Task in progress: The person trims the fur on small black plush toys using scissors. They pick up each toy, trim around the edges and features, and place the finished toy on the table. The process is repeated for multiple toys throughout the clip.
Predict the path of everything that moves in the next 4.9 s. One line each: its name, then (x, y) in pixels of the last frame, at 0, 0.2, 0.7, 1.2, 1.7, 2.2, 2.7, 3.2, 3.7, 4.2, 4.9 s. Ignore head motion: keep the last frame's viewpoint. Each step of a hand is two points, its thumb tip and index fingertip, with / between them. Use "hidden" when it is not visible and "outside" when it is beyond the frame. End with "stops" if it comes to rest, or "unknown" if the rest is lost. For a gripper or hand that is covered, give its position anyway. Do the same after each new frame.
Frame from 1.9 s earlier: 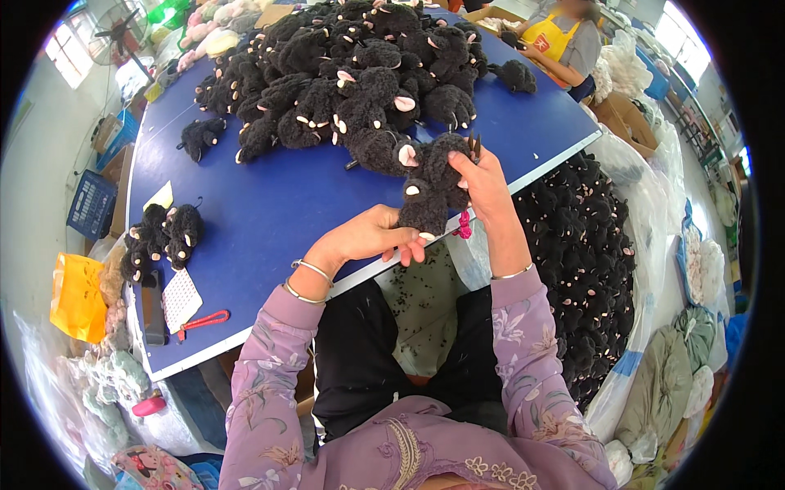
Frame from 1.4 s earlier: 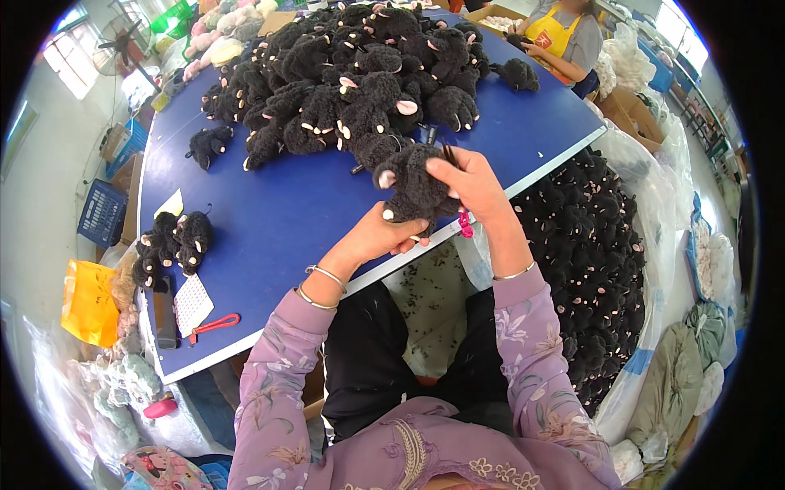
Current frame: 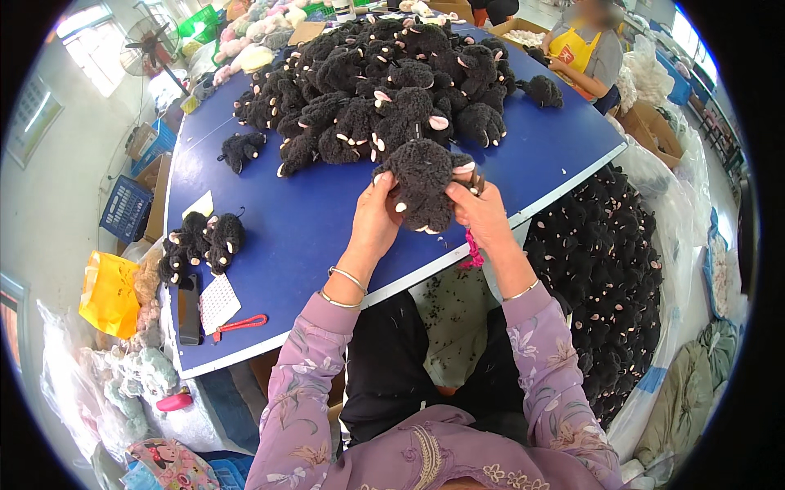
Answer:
small scissors with pink cord: (476, 184) (490, 177) (487, 178) (492, 180) hidden hidden hidden (484, 186) (483, 186) (473, 185) (486, 176)
black plush toy: (423, 184) (431, 180) (277, 251) (249, 278) (249, 278) (244, 259) (181, 242) (199, 276) stops
black plush toy: (410, 166) (410, 166) (410, 166) (428, 170) (437, 196) (428, 201) (430, 199) (434, 189) (429, 199) (442, 222) (447, 221)
left hand: (383, 171)/(402, 170) (380, 169)/(398, 174) (219, 192)/(221, 180) (420, 190)/(414, 162) (432, 187)/(422, 188) (271, 260)/(241, 235) (190, 250)/(178, 238) (201, 276)/(179, 254) (412, 204)/(394, 171) (444, 219)/(422, 174) (434, 234)/(442, 212)
right hand: (451, 184)/(448, 182) (463, 180)/(459, 179) (468, 175)/(462, 183) (472, 178)/(465, 183) (440, 211)/(445, 169) (449, 202)/(447, 185) (454, 201)/(451, 185) (464, 187)/(459, 183) (461, 189)/(454, 187) (450, 187)/(450, 191) (465, 176)/(469, 188)

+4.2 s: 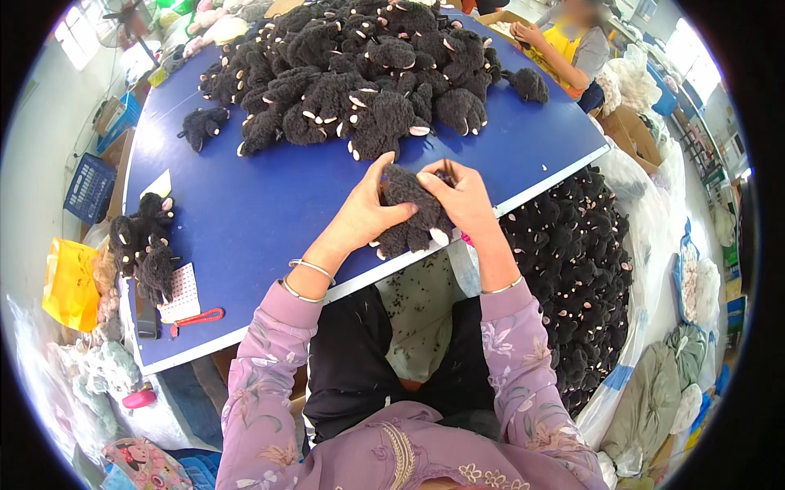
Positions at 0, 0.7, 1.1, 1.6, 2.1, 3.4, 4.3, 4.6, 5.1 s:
small scissors with pink cord: (448, 174) (462, 166) (465, 163) (450, 174) (433, 186) (410, 208) (414, 204) (411, 214) (441, 198)
black plush toy: (412, 213) (417, 213) (411, 202) (387, 185) (378, 173) (367, 167) (376, 168) (365, 167) (372, 167)
left hand: (414, 209)/(393, 159) (403, 225)/(412, 202) (398, 205)/(407, 187) (363, 162)/(380, 164) (339, 155)/(364, 154) (360, 160)/(366, 153) (373, 162)/(376, 159) (348, 155)/(355, 153) (355, 157)/(359, 147)
right hand: (423, 175)/(423, 180) (440, 164)/(443, 177) (447, 155)/(440, 172) (411, 186)/(413, 170) (411, 186)/(419, 177) (385, 211)/(393, 199) (403, 204)/(412, 200) (401, 219)/(411, 215) (413, 200)/(427, 188)

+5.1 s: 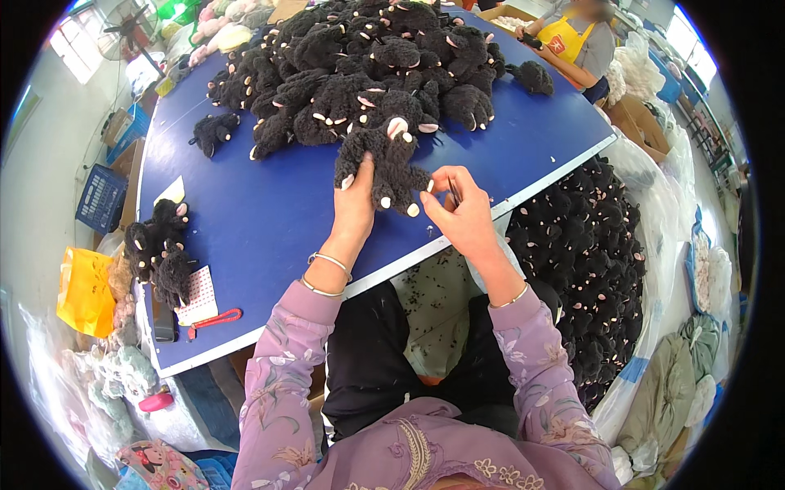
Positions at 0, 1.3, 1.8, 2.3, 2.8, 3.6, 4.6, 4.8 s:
small scissors with pink cord: (453, 194) (474, 174) (497, 170) (481, 204) (480, 205) hidden (536, 187) (523, 179)
black plush toy: (384, 165) (412, 181) (640, 196) hidden hidden hidden hidden hidden
black plush toy: (397, 108) (397, 108) (397, 108) (397, 108) (397, 108) (512, 145) (498, 140) (497, 139)
black plush toy: (271, 134) (271, 134) (271, 134) (271, 134) (279, 140) (417, 158) (396, 154) (396, 154)
black plush toy: hidden hidden hidden (320, 131) (320, 131) (458, 149) (437, 148) (437, 148)
black plush toy: (215, 132) (215, 132) (215, 132) (217, 134) (271, 108) hidden hidden hidden
heap of black plush toys: (363, 59) (363, 59) (363, 59) (363, 59) (375, 63) (436, 67) (421, 67) (433, 67)
left hand: (367, 156)/(370, 146) (399, 164)/(404, 169) (250, 109)/(247, 110) (195, 106)/(180, 116) (266, 76)/(279, 86) (432, 80)/(405, 78) (315, 57)/(316, 50) (329, 58)/(331, 50)
right hand: (426, 196)/(439, 183) (450, 170)/(450, 172) (481, 163)/(477, 169) (469, 196)/(469, 195) (466, 198)/(470, 186) (495, 155)/(520, 137) (521, 184)/(530, 161) (513, 175)/(522, 155)

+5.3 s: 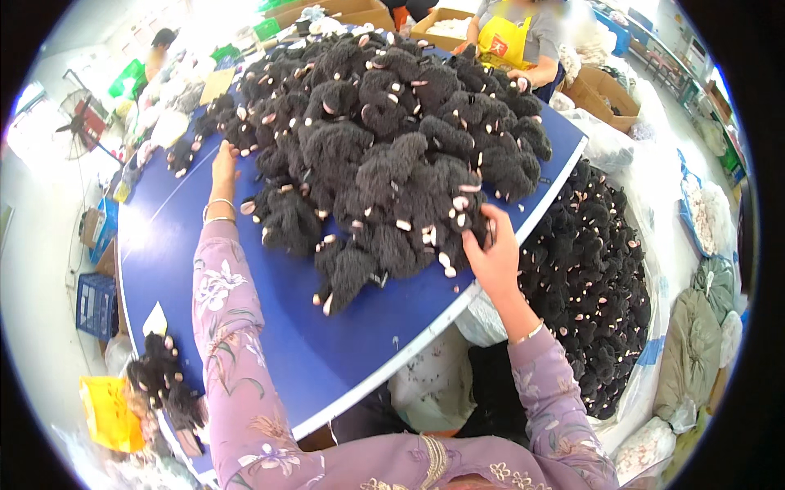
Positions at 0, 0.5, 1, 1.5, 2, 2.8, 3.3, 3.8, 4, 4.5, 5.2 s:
small scissors with pink cord: (489, 232) (461, 253) (447, 276) (443, 264) (440, 268) (452, 262) (459, 258) (452, 259) (453, 258) (473, 256) (469, 271)
black plush toy: (464, 235) (439, 272) (420, 297) (364, 286) (380, 283) (389, 266) (404, 275) (405, 276) (401, 272) (409, 280) (409, 296)
black plush toy: (346, 272) (330, 267) (320, 282) stops
heap of black plush toys: (392, 141) (378, 185) stops
left hand: (229, 140)/(237, 145) (306, 272)/(286, 251) (403, 311)/(393, 282) (359, 281)/(365, 265) (351, 272)/(363, 258) (366, 273)/(365, 270) (379, 281)/(382, 275) (397, 287)/(390, 273) (379, 278)/(381, 275) (405, 313)/(404, 344) (399, 300)/(408, 298)
right hand: (470, 235)/(488, 210) (438, 262)/(452, 236) (423, 287)/(427, 264) (419, 264)/(409, 265) (415, 270)/(411, 263) (402, 285)/(404, 267) (431, 261)/(427, 259) (427, 271)/(426, 273) (430, 267)/(424, 262) (448, 260)/(439, 255) (445, 277)/(439, 284)

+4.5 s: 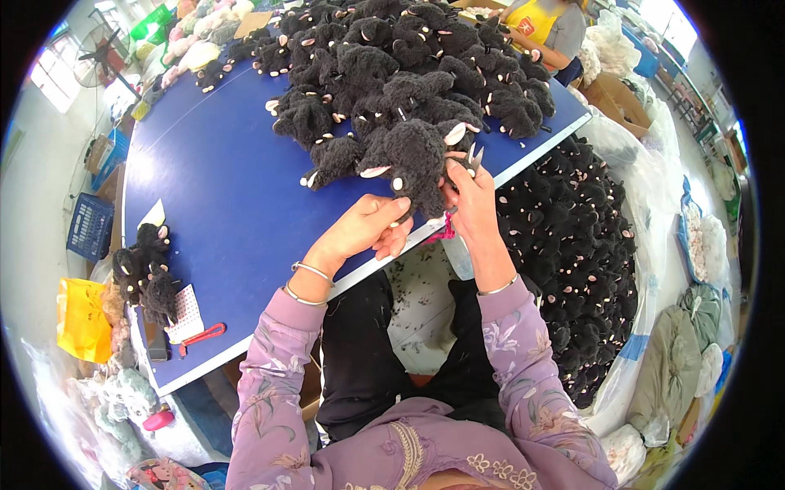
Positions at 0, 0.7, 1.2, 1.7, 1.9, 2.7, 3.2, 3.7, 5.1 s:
small scissors with pink cord: (473, 162) (469, 168) (442, 173) (539, 164) (457, 172) (422, 193) (447, 176) (445, 182) (457, 171)
black plush toy: (415, 165) (413, 180) (393, 179) (606, 146) (604, 221) hidden hidden hidden hidden
black plush toy: (334, 159) (334, 159) (334, 159) (337, 155) (345, 163) (387, 196) (392, 195) (387, 187) (407, 183)
left hand: (407, 199)/(402, 235) (403, 185)/(410, 194) (379, 169)/(395, 178) (351, 151)/(334, 131) (344, 174)/(331, 151) (375, 175)/(381, 171) (356, 161)/(377, 166) (340, 156)/(366, 163) (387, 183)/(380, 171)
right hand: (451, 162)/(442, 158) (448, 169)/(441, 179) (419, 177)/(418, 186) (537, 146)/(508, 125) (438, 170)/(432, 174) (392, 209)/(386, 187) (425, 169)/(417, 182) (416, 191)/(414, 179) (432, 170)/(429, 170)

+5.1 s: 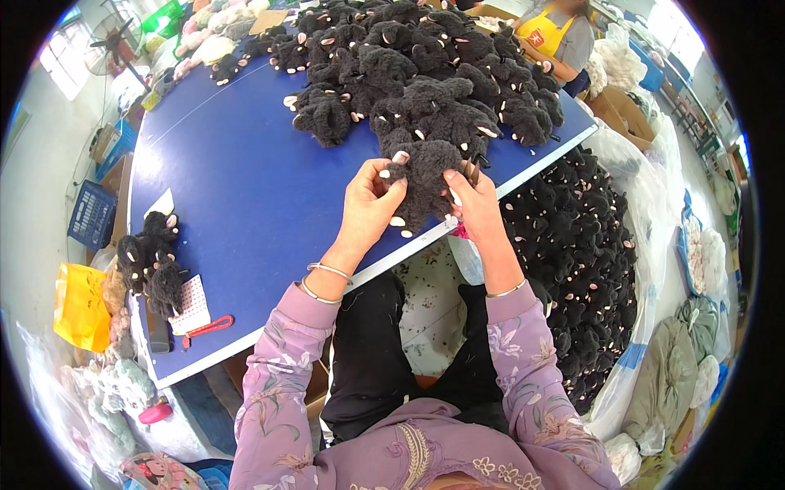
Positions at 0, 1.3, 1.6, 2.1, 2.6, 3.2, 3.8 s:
small scissors with pink cord: (472, 174) (468, 175) (487, 167) (460, 183) (455, 190) (440, 202) (436, 203)
black plush toy: (424, 183) (430, 208) (419, 183) (411, 160) (408, 200) (407, 210) (392, 198)
left hand: (405, 182)/(397, 170) (410, 181)/(411, 196) (374, 160)/(384, 163) (363, 157)/(380, 159) (403, 179)/(397, 166) (404, 182)/(398, 180) (378, 160)/(379, 159)
right hand: (449, 171)/(445, 172) (447, 173)/(441, 178) (466, 159)/(455, 163) (428, 185)/(432, 182) (428, 199)/(432, 197) (413, 209)/(418, 202) (408, 217)/(407, 200)

